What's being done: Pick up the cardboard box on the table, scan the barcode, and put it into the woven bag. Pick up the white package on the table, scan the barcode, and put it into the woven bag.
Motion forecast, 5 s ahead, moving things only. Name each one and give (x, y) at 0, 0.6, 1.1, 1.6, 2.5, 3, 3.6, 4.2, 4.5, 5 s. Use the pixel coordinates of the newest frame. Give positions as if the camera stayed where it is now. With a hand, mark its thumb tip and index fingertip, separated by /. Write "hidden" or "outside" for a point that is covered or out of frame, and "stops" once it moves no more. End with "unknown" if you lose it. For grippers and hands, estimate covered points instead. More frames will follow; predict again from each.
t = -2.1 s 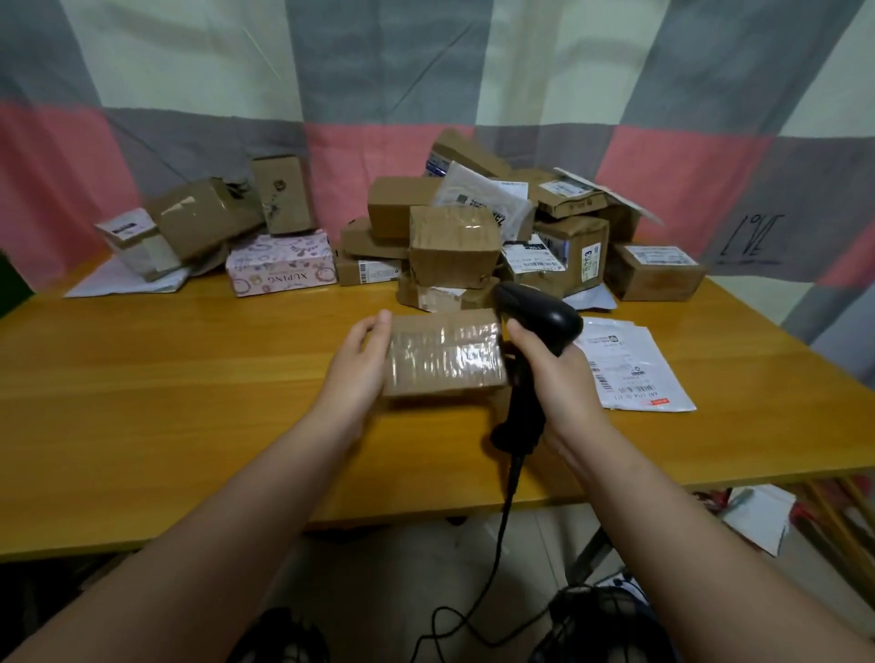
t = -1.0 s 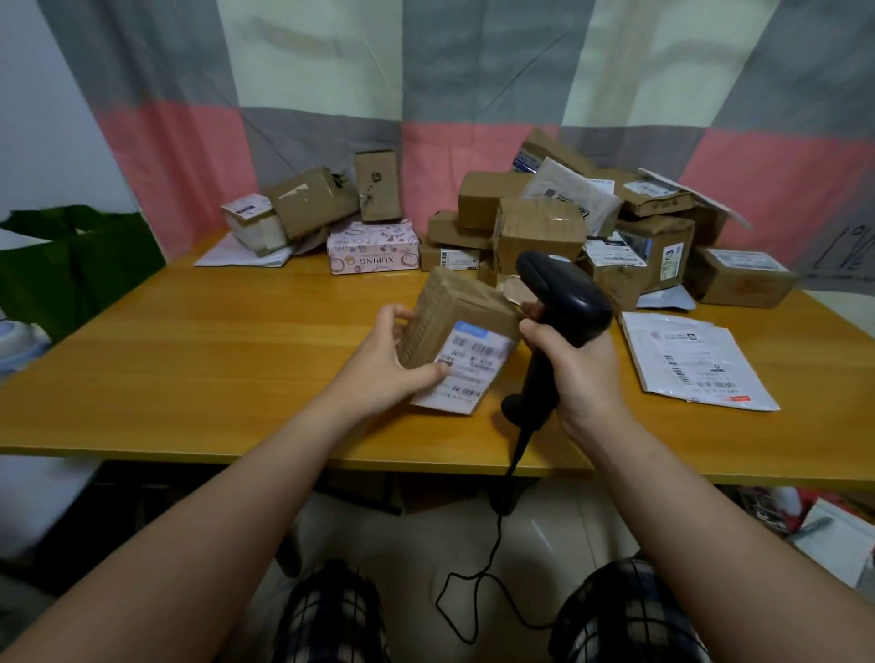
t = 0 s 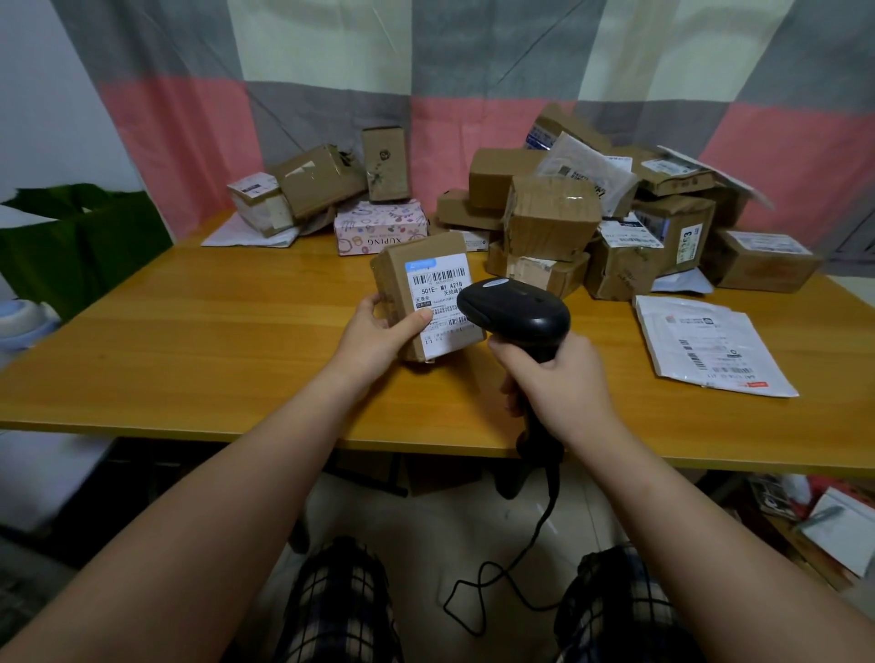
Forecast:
black barcode scanner: (522, 328) (504, 335) (170, 532) outside outside (465, 431) (803, 355) (731, 338) (617, 301) (630, 297)
cardboard box with blue-marked white label: (428, 298) (397, 296) outside outside outside hidden hidden hidden hidden hidden
white mailer with red logo: (711, 346) (711, 346) (711, 346) (711, 346) (711, 346) (711, 346) (711, 346) (610, 327) (538, 371) (517, 316)
left hand: (428, 315)/(388, 289) (399, 314)/(356, 294) outside outside outside (369, 440)/(359, 402) (674, 348)/(623, 347) (556, 298)/(560, 290) (511, 295)/(523, 299) (473, 309)/(476, 308)
right hand: (490, 340)/(498, 355) (471, 351)/(475, 361) (136, 579)/(149, 589) outside outside (433, 446)/(445, 447) (765, 346)/(764, 358) (681, 349)/(708, 328) (576, 334)/(605, 277) (585, 314)/(597, 301)

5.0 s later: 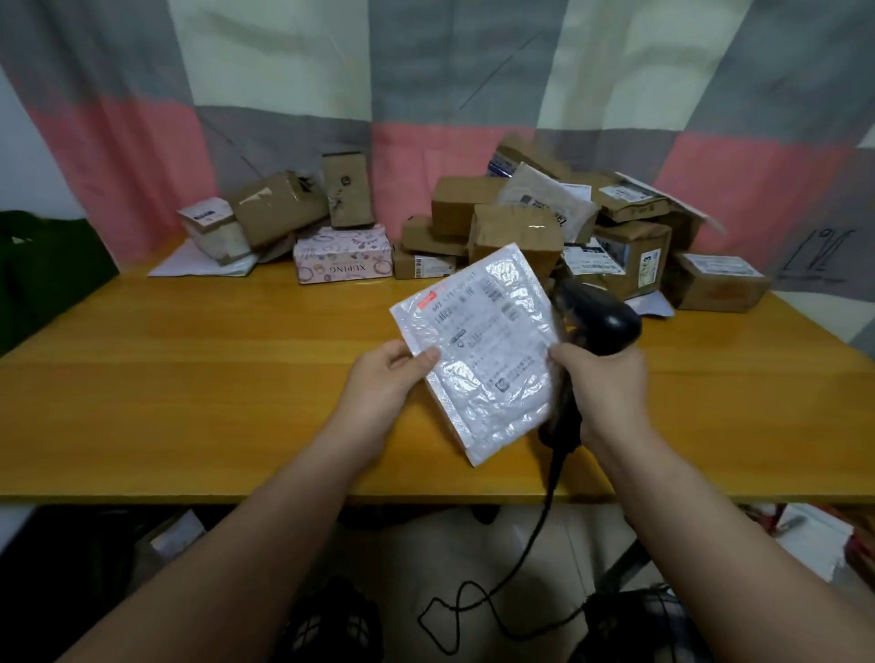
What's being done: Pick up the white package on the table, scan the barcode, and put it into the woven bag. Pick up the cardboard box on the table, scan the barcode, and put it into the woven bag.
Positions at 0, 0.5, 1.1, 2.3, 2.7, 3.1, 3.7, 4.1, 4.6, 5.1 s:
black barcode scanner: (593, 332) (518, 333) (514, 336) (56, 636) outside outside outside (125, 655) (471, 374) (627, 188)
white mailer with red logo: (481, 353) (431, 326) (428, 329) outside outside outside outside outside hidden hidden
left hand: (435, 348)/(438, 347) (391, 299)/(393, 296) (388, 304)/(387, 296) outside outside outside outside outside (332, 394)/(318, 378) (494, 216)/(432, 178)
right hand: (549, 349)/(561, 336) (481, 348)/(497, 354) (482, 348)/(496, 363) outside outside outside outside outside/(115, 652) (431, 403)/(446, 408) (596, 188)/(605, 176)

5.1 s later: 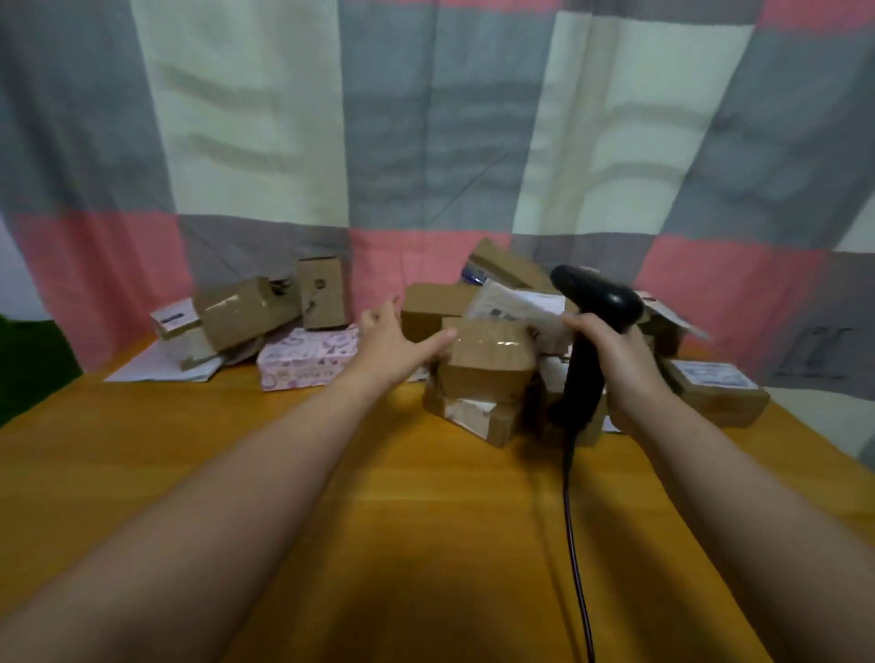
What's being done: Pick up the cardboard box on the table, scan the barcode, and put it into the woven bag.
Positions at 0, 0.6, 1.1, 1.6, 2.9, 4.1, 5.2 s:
black barcode scanner: (595, 314) (538, 313) (485, 345) (424, 398) (325, 479) (241, 616) (234, 661)
long narrow cardboard box: (437, 309) (451, 307) (385, 350) (315, 425) (229, 434) (235, 497) (221, 501)
small white mailer marked 7503: (521, 312) (490, 305) (425, 363) (359, 440) hidden (379, 477) (379, 477)
left hand: (457, 336)/(397, 292) (467, 315)/(429, 280) (398, 363)/(340, 317) (280, 471)/(231, 408) (230, 517)/(234, 486) (121, 545)/(119, 524) (133, 560)/(114, 534)
right hand: (561, 315)/(573, 299) (500, 310)/(523, 308) (445, 354)/(475, 341) (379, 412)/(415, 377) (236, 535)/(266, 468) (193, 654)/(206, 651) outside

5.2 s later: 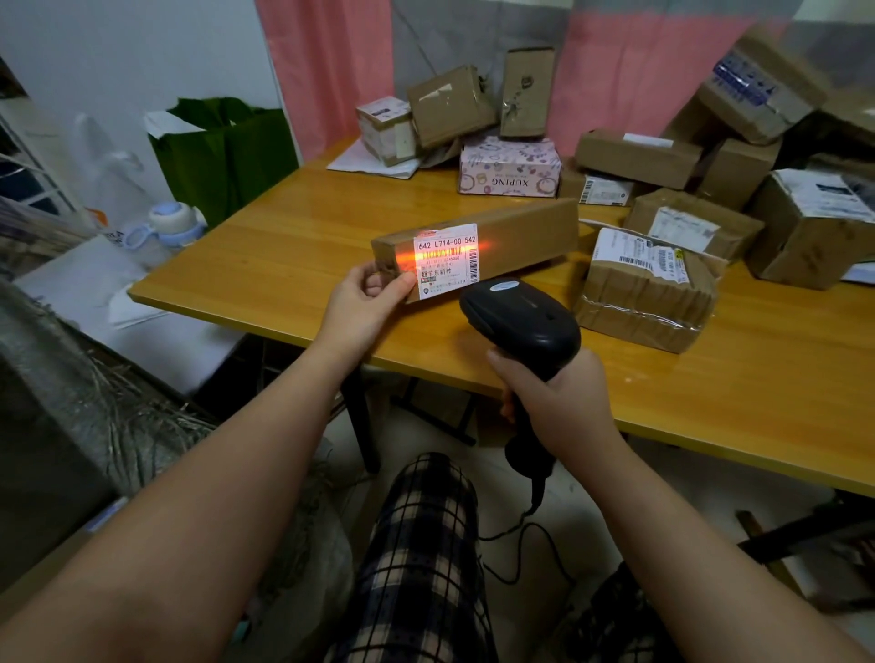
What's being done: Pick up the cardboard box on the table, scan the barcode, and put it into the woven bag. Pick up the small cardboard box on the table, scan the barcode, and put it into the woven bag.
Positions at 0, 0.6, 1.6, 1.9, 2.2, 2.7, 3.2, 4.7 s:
black barcode scanner: (525, 336) (557, 315) (132, 543) (202, 495) (244, 496) (421, 422) (783, 324) (601, 290)
long narrow cardboard box: (476, 247) (469, 250) outside (125, 495) (179, 535) (142, 569) stops
small taped cardboard box with yellow-marked label: (647, 290) (647, 290) (647, 290) (647, 290) (647, 290) (647, 290) (637, 289) (484, 242)
left hand: (408, 279)/(385, 264) (409, 274)/(374, 257) outside (141, 549)/(54, 506) (175, 573)/(134, 554) (327, 415)/(304, 377) (629, 280)/(605, 242) (479, 257)/(441, 210)
right hand: (489, 355)/(498, 364) (518, 330)/(523, 361) (88, 585)/(127, 594) (170, 527)/(191, 532) (215, 526)/(234, 535) (388, 435)/(406, 456) (722, 318)/(727, 348) (561, 299)/(569, 307)

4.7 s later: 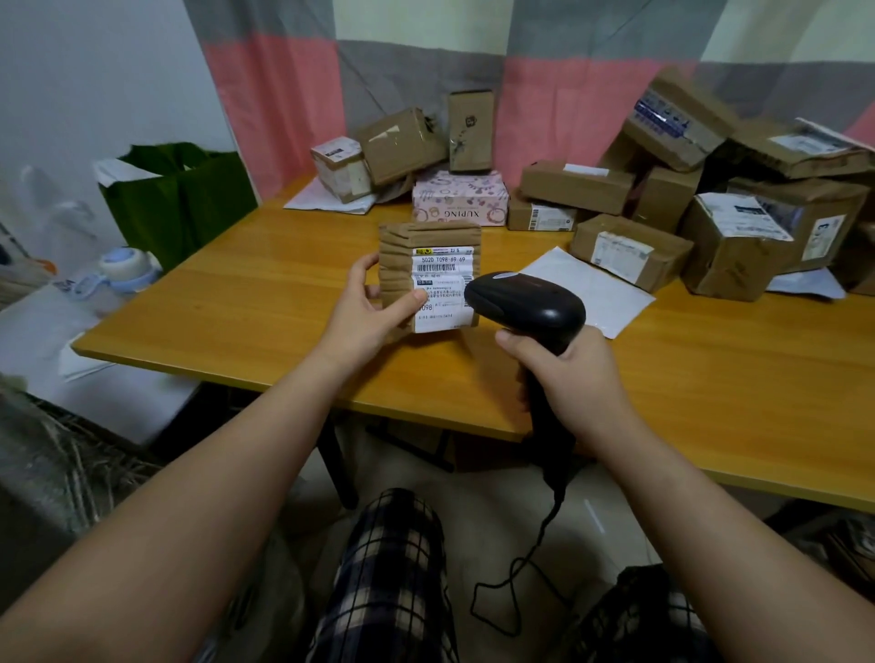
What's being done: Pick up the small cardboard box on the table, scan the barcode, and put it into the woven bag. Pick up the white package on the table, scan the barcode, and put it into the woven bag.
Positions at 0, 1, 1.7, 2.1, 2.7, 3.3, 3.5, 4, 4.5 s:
black barcode scanner: (533, 321) (331, 439) outside outside (288, 419) (675, 318) (695, 312) (591, 316) (460, 301)
small taped cardboard box with yellow-marked label: (429, 278) (162, 435) outside outside outside hidden hidden hidden hidden
small white mailer marked 7503: (591, 290) (591, 290) (591, 290) (591, 290) (591, 290) (591, 290) (574, 283) (476, 320) (366, 310)
left hand: (424, 293)/(386, 249) (209, 457)/(128, 423) outside outside (214, 447)/(192, 414) (570, 322)/(556, 287) (627, 349)/(597, 299) (484, 326)/(481, 328) (316, 278)/(318, 288)
right hand: (498, 332)/(505, 338) (302, 486)/(321, 474) outside outside (260, 437)/(278, 441) (639, 319)/(647, 330) (658, 315)/(663, 328) (553, 327)/(561, 335) (413, 334)/(424, 293)

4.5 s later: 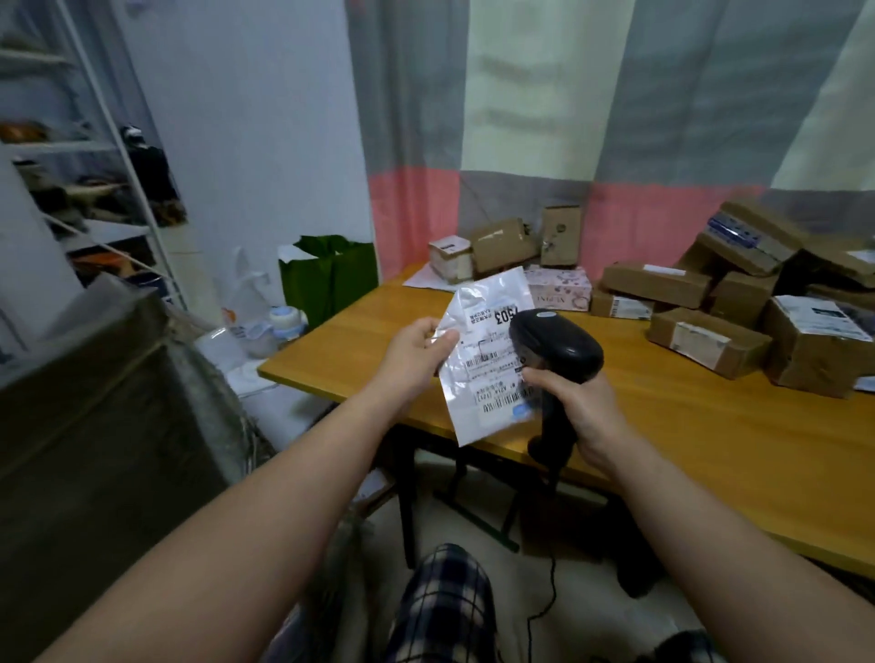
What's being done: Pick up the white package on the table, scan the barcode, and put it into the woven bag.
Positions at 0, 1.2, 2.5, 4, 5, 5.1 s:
black barcode scanner: (558, 355) (503, 345) (494, 361) (255, 540) (446, 483) (507, 453)
small white mailer marked 7503: (488, 355) (454, 405) (412, 365) (107, 577) hidden hidden
left hand: (454, 331)/(456, 337) (453, 352)/(428, 310) (376, 341)/(381, 348) (58, 590)/(61, 589) (364, 492)/(362, 478) (422, 451)/(419, 439)
right hand: (520, 377)/(531, 348) (496, 383)/(495, 349) (466, 376)/(476, 385) (232, 577)/(247, 549) (423, 505)/(434, 490) (480, 468)/(495, 467)

